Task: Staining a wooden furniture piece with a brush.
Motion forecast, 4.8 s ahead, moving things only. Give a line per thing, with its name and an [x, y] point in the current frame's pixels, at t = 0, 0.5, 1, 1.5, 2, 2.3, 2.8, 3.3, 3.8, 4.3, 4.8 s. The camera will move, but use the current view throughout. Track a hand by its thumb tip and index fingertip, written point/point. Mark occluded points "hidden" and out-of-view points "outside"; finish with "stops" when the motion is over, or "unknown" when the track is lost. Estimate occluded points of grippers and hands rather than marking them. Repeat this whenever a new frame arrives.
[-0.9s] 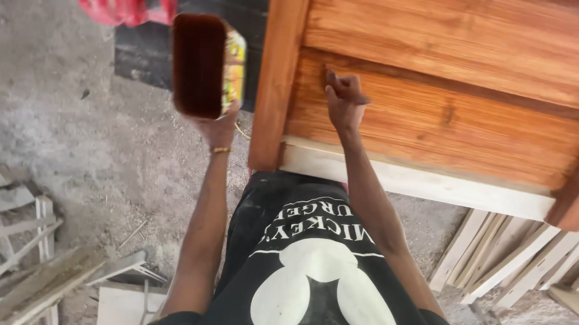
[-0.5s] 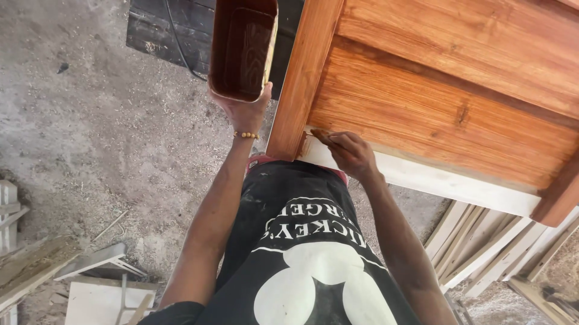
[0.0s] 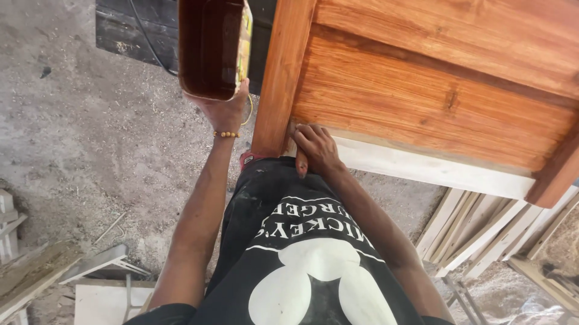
rectangular stain can with yellow label: [214, 47] [212, 43] [213, 41] [216, 39] [226, 43] [218, 38] [299, 40] [353, 46] [390, 65] [432, 96] [443, 98]
wooden-handled paintbrush: [299, 153] [307, 110] [376, 131] [300, 146] [438, 172] [414, 165] [502, 189] [341, 153] [463, 175] [524, 193] [467, 165]
left hand: [244, 81]/[182, 74] [241, 80]/[180, 72] [244, 80]/[187, 72] [245, 79]/[181, 69] [249, 81]/[190, 69] [239, 81]/[175, 73] [305, 86]/[287, 67] [344, 101]/[303, 53] [371, 107]/[356, 54] [413, 122]/[431, 79] [421, 126]/[425, 81]
right hand: [298, 150]/[293, 133] [299, 124]/[306, 121] [374, 139]/[371, 138] [311, 141]/[304, 133] [430, 172]/[419, 165] [424, 168]/[415, 161] [501, 189]/[497, 188] [339, 154]/[354, 136] [456, 168]/[465, 166] [522, 186]/[526, 188] [467, 163]/[470, 165]

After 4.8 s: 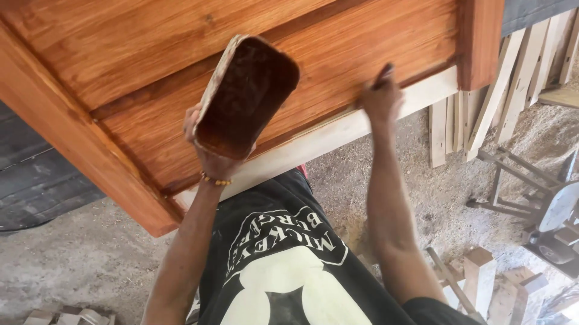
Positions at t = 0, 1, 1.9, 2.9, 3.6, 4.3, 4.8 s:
rectangular stain can with yellow label: [245, 97] [216, 109] [205, 104] [216, 243] [199, 280] [210, 265] [216, 225]
wooden-handled paintbrush: [376, 83] [444, 85] [414, 96] [332, 230] [271, 220] [290, 216] [344, 164]
left hand: [257, 134]/[199, 115] [235, 142]/[186, 123] [227, 142]/[214, 128] [220, 256]/[143, 256] [225, 290]/[162, 286] [232, 274]/[180, 267] [225, 251]/[180, 239]
right hand: [373, 83]/[380, 79] [437, 74]/[446, 75] [402, 86]/[397, 90] [309, 232]/[313, 221] [250, 225]/[253, 216] [272, 205]/[286, 217] [337, 165]/[346, 154]

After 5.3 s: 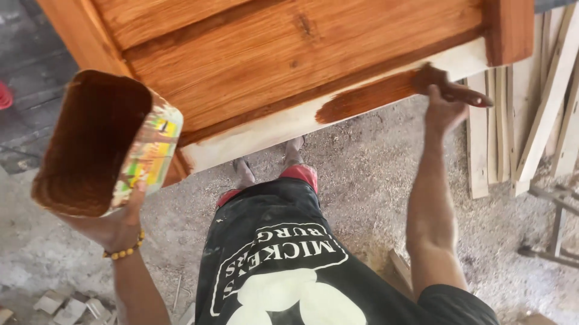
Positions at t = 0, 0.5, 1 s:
rectangular stain can with yellow label: [107, 144] [28, 148] [19, 151]
wooden-handled paintbrush: [450, 89] [235, 160] [220, 185]
left hand: [142, 188]/[42, 186] [77, 181]/outside [62, 176]/outside
right hand: [437, 84]/[450, 82] [233, 166]/[238, 166] [207, 189]/[217, 181]

